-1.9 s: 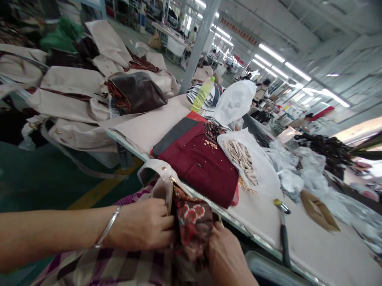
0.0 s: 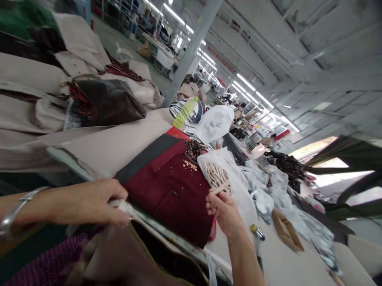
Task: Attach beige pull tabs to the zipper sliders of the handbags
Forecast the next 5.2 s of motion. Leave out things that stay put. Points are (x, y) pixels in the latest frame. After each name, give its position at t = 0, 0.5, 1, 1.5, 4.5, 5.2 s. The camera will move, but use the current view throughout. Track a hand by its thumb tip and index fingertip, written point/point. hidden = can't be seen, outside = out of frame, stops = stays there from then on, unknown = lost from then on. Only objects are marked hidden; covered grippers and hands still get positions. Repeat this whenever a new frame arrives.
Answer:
beige handbag with patterned lining: (143, 258) outside (107, 281) (111, 281) (163, 261) hidden
beige pull tab: (218, 190) (165, 213) (154, 222) (155, 231) (186, 230) hidden
left hand: (123, 215)/(108, 216) (113, 218)/(99, 220) (121, 212)/(103, 216) (124, 218)/(108, 219) (163, 217)/(175, 207) unknown
right hand: (209, 193)/(210, 193) (139, 221)/(136, 217) (131, 220)/(119, 223) (133, 229)/(123, 237) unknown

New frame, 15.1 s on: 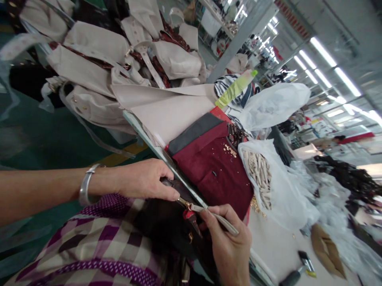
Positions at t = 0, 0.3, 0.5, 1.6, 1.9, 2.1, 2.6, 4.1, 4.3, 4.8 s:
dark brown handbag: (176, 230) (177, 229) (181, 231) (180, 229) (181, 233) (181, 231) (192, 214) (193, 214) (193, 216) (180, 197)
beige pull tab: (217, 218) (207, 211) (200, 213) hidden hidden hidden hidden hidden hidden hidden
left hand: (176, 196)/(160, 194) (179, 191)/(162, 189) (178, 190)/(161, 189) (172, 201)/(157, 202) (174, 204)/(158, 205) (177, 210)/(162, 209) (213, 173)/(219, 171) (189, 188)/(209, 184) (189, 184)/(206, 183) (177, 172)/(190, 168)
right hand: (204, 209)/(204, 216) (210, 219)/(223, 203) (190, 253)/(181, 258) (180, 249)/(186, 225) (184, 251)/(184, 226) (191, 242)/(208, 210) (216, 195)/(218, 175) unknown

